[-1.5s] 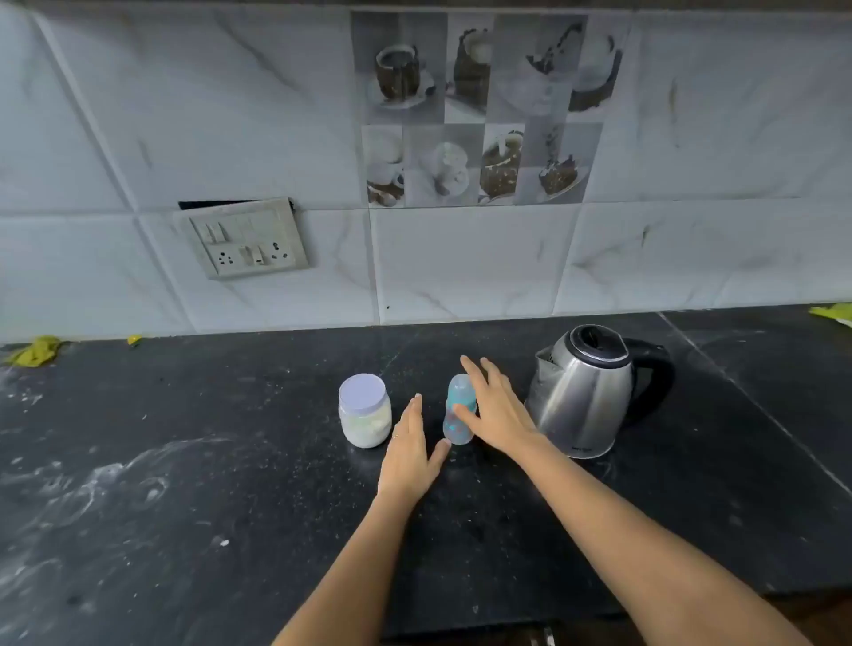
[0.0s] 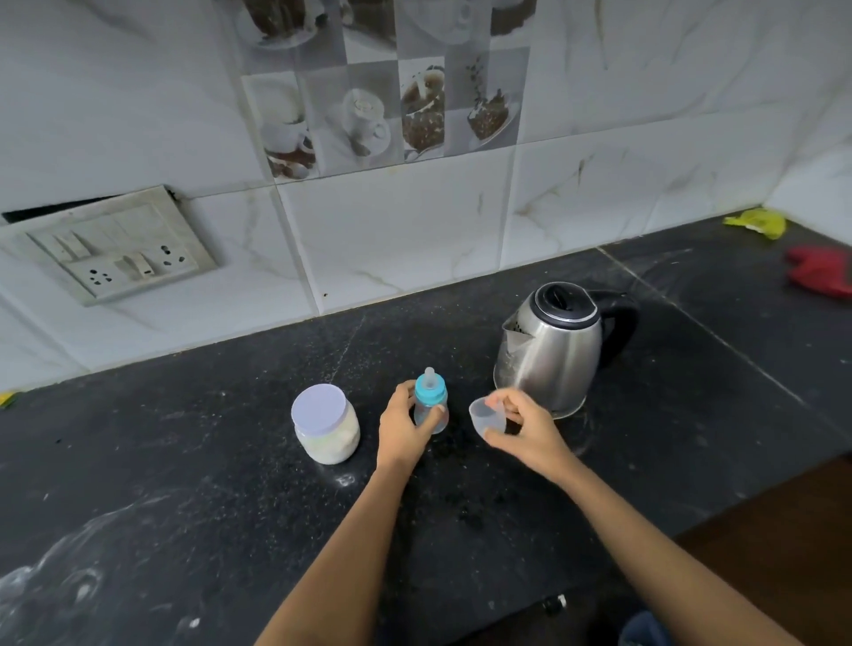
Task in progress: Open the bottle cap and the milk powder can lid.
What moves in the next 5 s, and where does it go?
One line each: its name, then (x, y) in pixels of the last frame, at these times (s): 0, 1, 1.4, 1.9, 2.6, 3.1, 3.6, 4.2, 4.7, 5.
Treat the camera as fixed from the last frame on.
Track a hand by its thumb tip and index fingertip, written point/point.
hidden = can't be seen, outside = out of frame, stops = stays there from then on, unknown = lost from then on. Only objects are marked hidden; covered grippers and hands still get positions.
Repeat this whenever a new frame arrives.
clear bottle cap: (486, 417) (499, 456) stops
teal bottle ring with nipple: (430, 388) (436, 384) (429, 378) (430, 373) (450, 351) (510, 414) (503, 445) stops
left hand: (440, 408)/(421, 383) (443, 409)/(432, 381) (444, 411)/(433, 387) (443, 407)/(436, 382) (451, 416)/(438, 383) (455, 422)/(433, 394) (449, 438)/(410, 404) (357, 429)/(289, 412) (350, 437)/(309, 397) (351, 439)/(311, 398)
right hand: (487, 438)/(486, 409) (419, 402)/(439, 369) (411, 391)/(423, 377) (440, 394)/(428, 356) (444, 374)/(449, 339) (497, 437)/(490, 397) (498, 475)/(486, 429) (366, 411)/(367, 371) (290, 426)/(324, 380) (292, 423)/(317, 385)

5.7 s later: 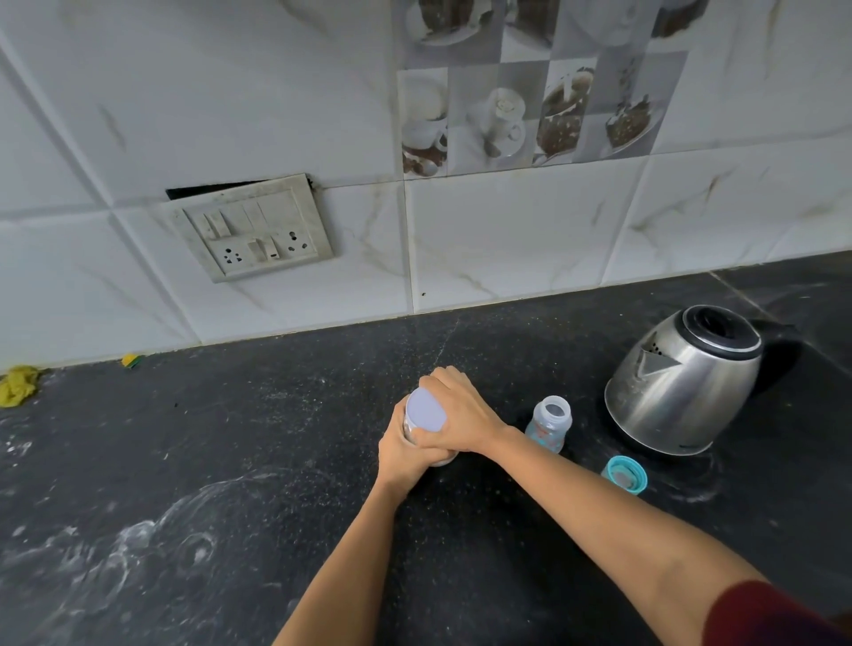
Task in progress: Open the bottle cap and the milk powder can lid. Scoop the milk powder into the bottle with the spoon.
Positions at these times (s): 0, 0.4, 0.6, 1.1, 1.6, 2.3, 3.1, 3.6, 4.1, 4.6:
milk powder jar: (434, 444) (439, 450) (437, 450) (441, 445) (433, 429) (428, 424) (426, 426) (418, 429) (428, 424) (427, 426)
lavender jar lid: (426, 409) (435, 423) (431, 421) (428, 415) (469, 337) (460, 398) (462, 407) (463, 414) stops
left hand: (455, 454)/(423, 399) (453, 462)/(440, 412) (456, 457)/(436, 403) (456, 457)/(433, 399) (458, 449)/(427, 396) (452, 446)/(425, 390) (453, 446)/(419, 391) stops
right hand: (410, 433)/(420, 394) (434, 447)/(408, 412) (418, 454)/(395, 403) (420, 440)/(415, 387) (457, 366)/(462, 316) (456, 391)/(458, 368) (434, 390)/(428, 378) (429, 399)/(425, 394) (434, 401)/(435, 398) (421, 399)/(425, 404)

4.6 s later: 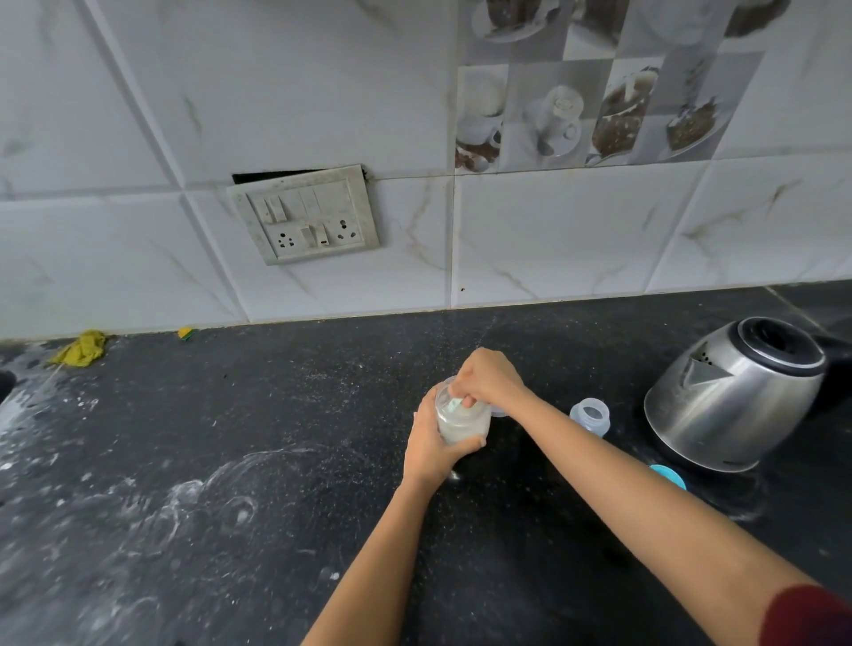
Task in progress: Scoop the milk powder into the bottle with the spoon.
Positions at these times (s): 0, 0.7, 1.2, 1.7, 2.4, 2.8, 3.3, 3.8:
right hand: (458, 390)/(461, 395) (470, 379)/(465, 382) (449, 385)/(447, 386) (464, 379)/(460, 376) (453, 384)/(447, 385) (480, 375)/(476, 373) (464, 386)/(457, 388) (484, 379)/(479, 376)

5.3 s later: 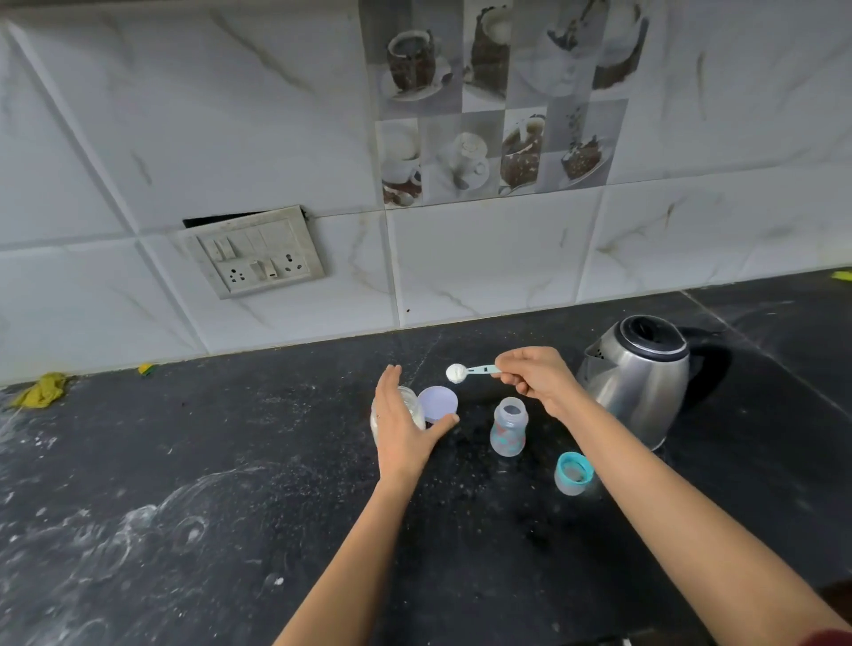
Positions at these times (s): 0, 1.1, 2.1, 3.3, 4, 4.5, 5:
small pale blue spoon: (473, 370) (533, 399) (532, 402) (523, 406) (530, 393) (527, 371) (424, 383)
left hand: (456, 416)/(398, 368) (521, 437)/(506, 403) (524, 436)/(510, 401) (522, 438)/(506, 402) (523, 433)/(507, 399) (515, 424)/(485, 387) (418, 422)/(370, 400)
right hand: (500, 366)/(496, 366) (562, 394)/(558, 392) (549, 386)/(547, 387) (532, 402)/(529, 399) (555, 381)/(547, 381) (559, 368)/(557, 363) (452, 369)/(446, 371)

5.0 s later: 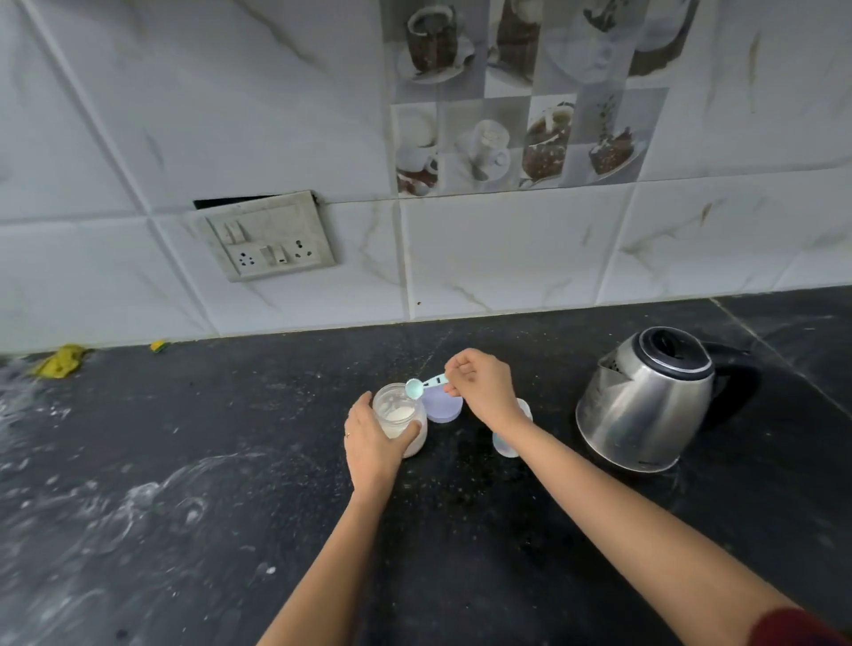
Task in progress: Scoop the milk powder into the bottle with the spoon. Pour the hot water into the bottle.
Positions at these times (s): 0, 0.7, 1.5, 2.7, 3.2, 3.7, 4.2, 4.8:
clear baby bottle: (510, 434) (510, 434) (510, 434) (519, 424) (524, 425) stops
small pale blue spoon: (427, 384) (400, 411) stops
steel electric kettle: (650, 400) (650, 400) (650, 400) (644, 400) (645, 386) (631, 374) (629, 368) (626, 361)
left hand: (419, 422)/(372, 397) (415, 426)/(378, 402) (517, 432)/(477, 395) (537, 433)/(520, 404) (541, 436)/(527, 403) (541, 433)/(527, 398) (541, 433)/(524, 398) (544, 433)/(531, 400)
right hand: (457, 371)/(451, 373) (418, 389)/(415, 388) (653, 355)/(647, 349) (712, 346)/(718, 366) (650, 327)/(686, 336) (602, 335)/(649, 318) (593, 342)/(627, 313) (572, 341)/(621, 306)

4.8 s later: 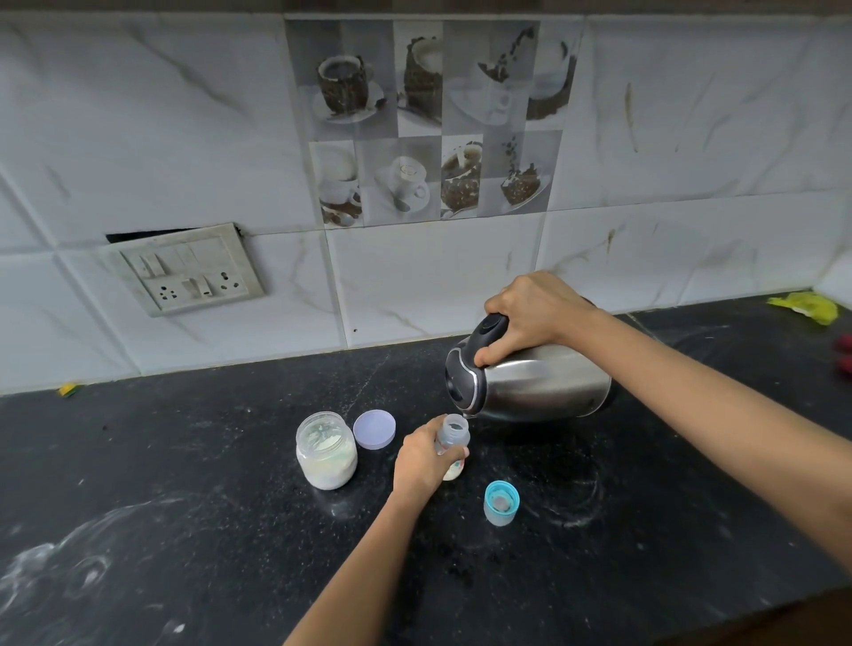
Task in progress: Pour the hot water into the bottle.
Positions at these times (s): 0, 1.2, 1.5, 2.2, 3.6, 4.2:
steel electric kettle: (530, 376) (533, 362) (533, 361) (532, 357) stops
right hand: (475, 359)/(517, 324) (483, 355)/(515, 311) (484, 354)/(515, 309) (479, 353)/(513, 308) (477, 351)/(512, 305) (474, 351)/(505, 304)

